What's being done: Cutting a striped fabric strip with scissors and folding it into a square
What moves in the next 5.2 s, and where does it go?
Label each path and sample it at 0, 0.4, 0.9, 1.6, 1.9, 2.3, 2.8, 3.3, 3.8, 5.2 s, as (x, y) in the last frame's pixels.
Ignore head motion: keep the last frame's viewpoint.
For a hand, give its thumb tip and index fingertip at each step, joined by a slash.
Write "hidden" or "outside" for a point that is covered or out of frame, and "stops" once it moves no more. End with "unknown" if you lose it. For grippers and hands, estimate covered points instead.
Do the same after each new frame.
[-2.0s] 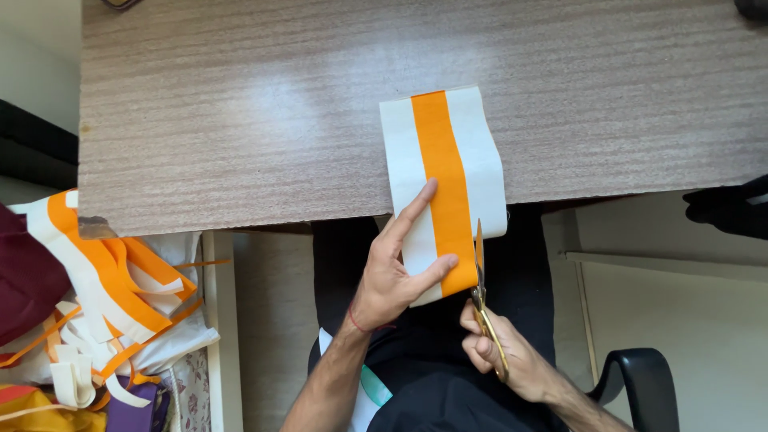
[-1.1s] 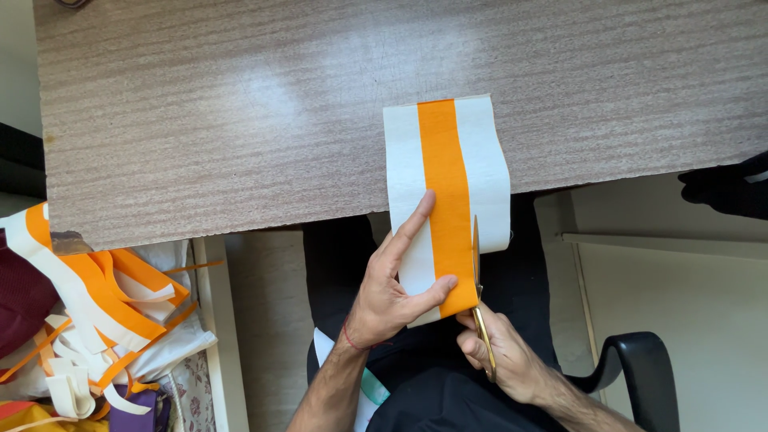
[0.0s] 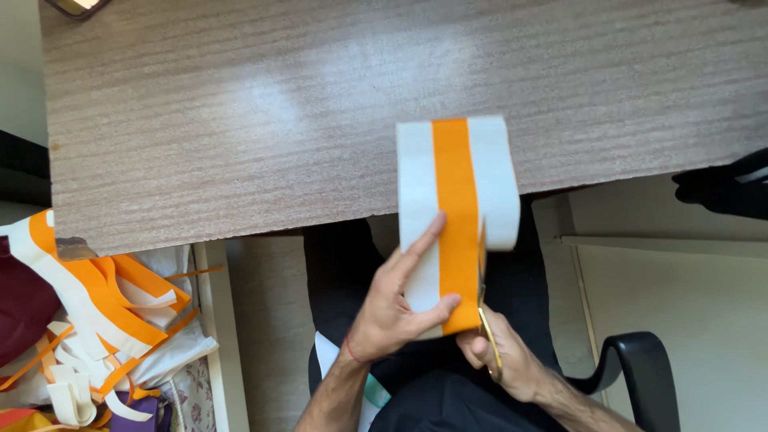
gold-handled scissors: (481, 298) (484, 294) (482, 292) (486, 290) (484, 290) (482, 289) (488, 287) (490, 285) (487, 283) (485, 292)
orange and white striped fabric strip: (454, 224) (458, 233) (456, 234) (462, 242) (459, 242) (458, 242) (463, 250) (467, 253) (463, 255) (460, 244)
left hand: (456, 298)/(436, 220) (461, 305)/(443, 226) (459, 306)/(441, 226) (467, 314)/(450, 236) (465, 315)/(447, 236) (463, 313)/(445, 237) (465, 322)/(451, 245) (469, 325)/(454, 248) (467, 324)/(452, 247) (469, 267)/(456, 197)
right hand: (477, 347)/(455, 336) (477, 342)/(463, 340) (466, 338)/(461, 333) (481, 339)/(455, 326) (474, 336)/(460, 331) (465, 331)/(457, 328) (484, 334)/(458, 323) (481, 332)/(451, 310) (470, 323)/(451, 306) (476, 342)/(442, 312)

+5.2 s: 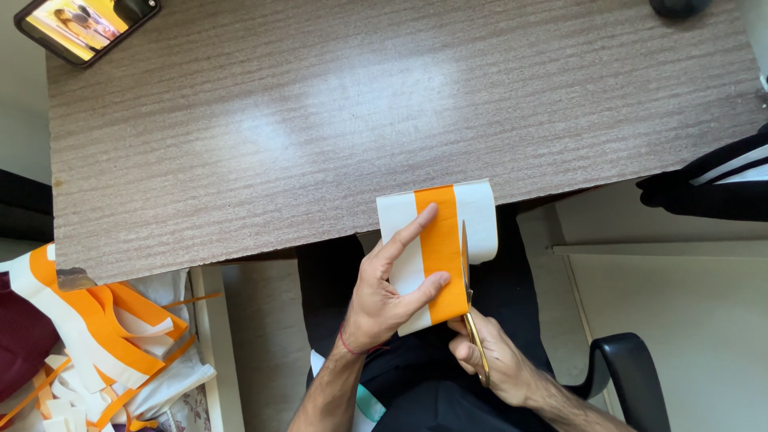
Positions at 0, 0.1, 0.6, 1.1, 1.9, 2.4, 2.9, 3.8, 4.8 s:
gold-handled scissors: (469, 301) (468, 300) (467, 300) (466, 287) (426, 200) (399, 146) (403, 163) (424, 132) (456, 147)
orange and white striped fabric strip: (437, 254) (436, 255) (436, 255) (436, 263) (369, 156) (348, 127) (343, 139) (259, 82) outside
plain white fabric strip: hidden hidden hidden hidden hidden hidden hidden (447, 110) (455, 212)
left hand: (446, 275)/(431, 211) (446, 275)/(430, 211) (444, 277)/(428, 212) (447, 285)/(432, 218) (385, 178)/(365, 104) (363, 153)/(344, 78) (361, 156)/(341, 85) (250, 40)/outside outside
right hand: (460, 349)/(431, 324) (459, 346)/(432, 326) (450, 345)/(438, 329) (461, 339)/(444, 329) (405, 246)/(410, 249) (382, 188)/(361, 182) (383, 205)/(391, 214) (405, 179)/(422, 173) (427, 143)/(447, 140)

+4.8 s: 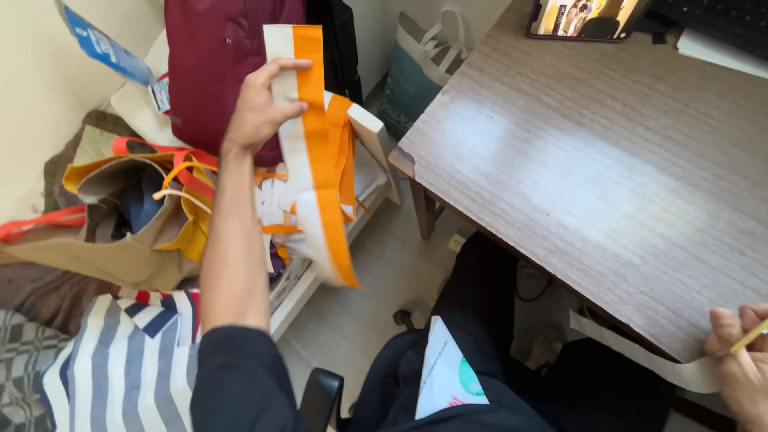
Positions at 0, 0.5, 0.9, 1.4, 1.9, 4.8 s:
gold-handled scissors: (750, 336) (753, 368) outside (767, 305) (755, 288) hidden
orange and white striped fabric strip: (312, 162) (341, 147) (346, 156) (336, 152) (329, 151) hidden
plain white fabric strip: (684, 373) (688, 390) (689, 384) (691, 374) outside hidden
stack of orange and white fabric strips: (341, 156) (341, 156) (341, 156) (341, 156) (341, 156) (329, 139)
left hand: (305, 107)/(310, 64) (315, 77)/(338, 48) (334, 123)/(325, 110) (338, 173)/(326, 162) (325, 168)/(317, 150) (345, 142)/(309, 118)
right hand: (722, 308)/(743, 322) (728, 329)/(747, 346) (714, 322)/(741, 347) (700, 318)/(718, 331) (695, 309)/(702, 315) unknown

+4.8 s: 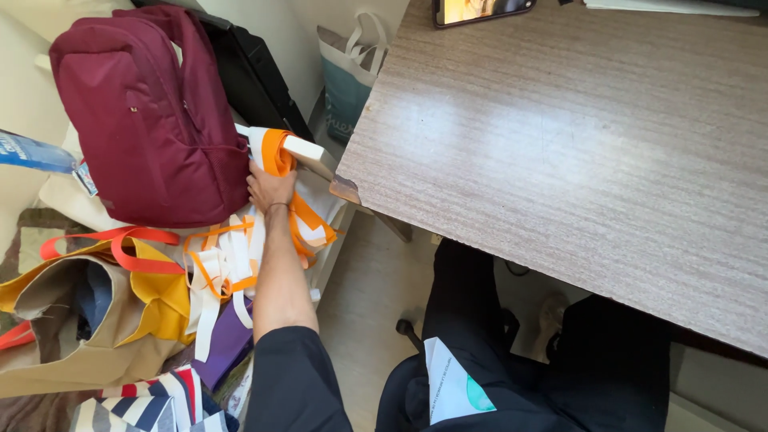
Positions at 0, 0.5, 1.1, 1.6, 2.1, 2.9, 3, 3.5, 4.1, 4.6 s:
stack of orange and white fabric strips: (278, 174) (263, 179) (230, 190) (414, 370) outside outside outside outside outside outside
left hand: (295, 173)/(251, 159) (274, 175)/(247, 157) (230, 228)/(221, 201) outside/(370, 368) outside outside outside outside outside outside

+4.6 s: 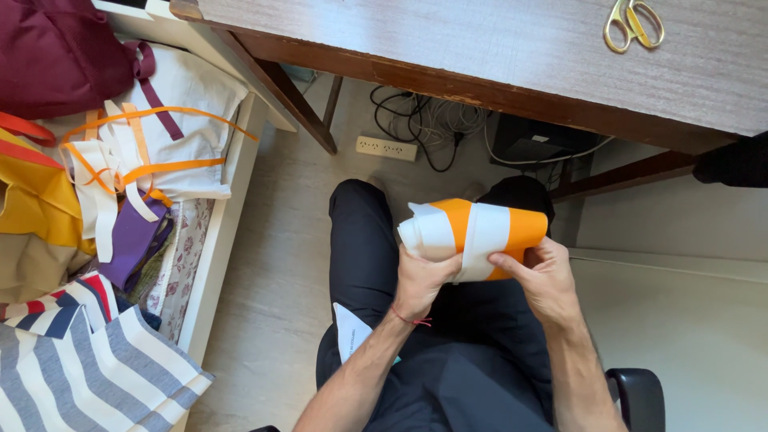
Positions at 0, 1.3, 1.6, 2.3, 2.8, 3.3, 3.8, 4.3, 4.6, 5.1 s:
stack of orange and white fabric strips: (473, 240) (487, 242) (482, 239) (481, 236) (486, 241) (487, 239) (485, 242) (496, 246) (487, 248) (497, 243)
left hand: (474, 254)/(456, 231) (466, 231)/(463, 221) (481, 251)/(466, 229) (478, 250)/(464, 228) (467, 235)/(470, 224) (454, 224)/(455, 227) (489, 257)/(469, 236) (492, 258)/(478, 235) (491, 256)/(478, 241) (484, 235)/(476, 229)
right hand: (490, 256)/(498, 235) (509, 235)/(521, 219) (489, 251)/(508, 229) (494, 246)/(508, 227) (512, 243)/(525, 222) (531, 239)/(541, 216) (503, 256)/(518, 224) (512, 266)/(533, 229) (496, 259)/(512, 231) (515, 245)/(532, 218)

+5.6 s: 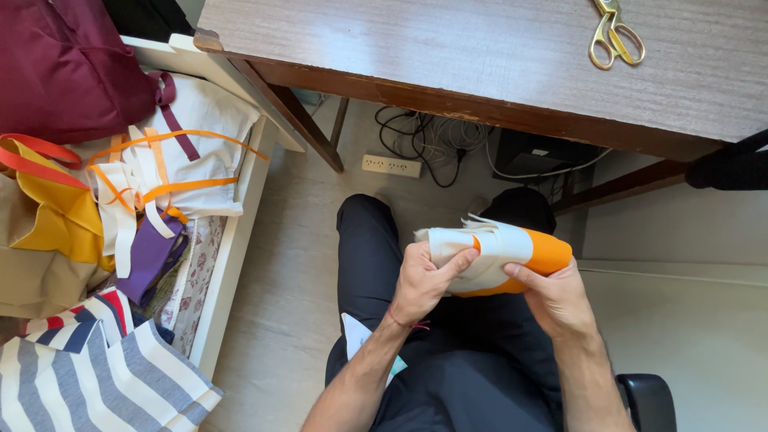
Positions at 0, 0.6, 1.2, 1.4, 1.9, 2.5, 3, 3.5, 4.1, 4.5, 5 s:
stack of orange and white fabric strips: (497, 256) (499, 250) (501, 252) (500, 252) (487, 252) (461, 246) (412, 271) (346, 290) (377, 299) (348, 308) (349, 291)
left hand: (483, 248)/(483, 249) (464, 252)/(464, 256) (474, 244)/(464, 261) (472, 252)/(463, 254) (508, 272)/(484, 248) (481, 239)/(458, 222) (356, 223)/(407, 175) (241, 287)/(229, 238) (304, 313)/(271, 289) (331, 310)/(288, 269) (369, 295)/(363, 266)
right hand: (498, 266)/(517, 237) (503, 266)/(523, 232) (510, 260)/(528, 232) (507, 267)/(524, 235) (516, 232)/(511, 222) (495, 243)/(479, 206) (442, 327)/(430, 307) (456, 312)/(438, 287) (474, 281)/(493, 268) (371, 307)/(338, 286) (342, 296)/(315, 274)

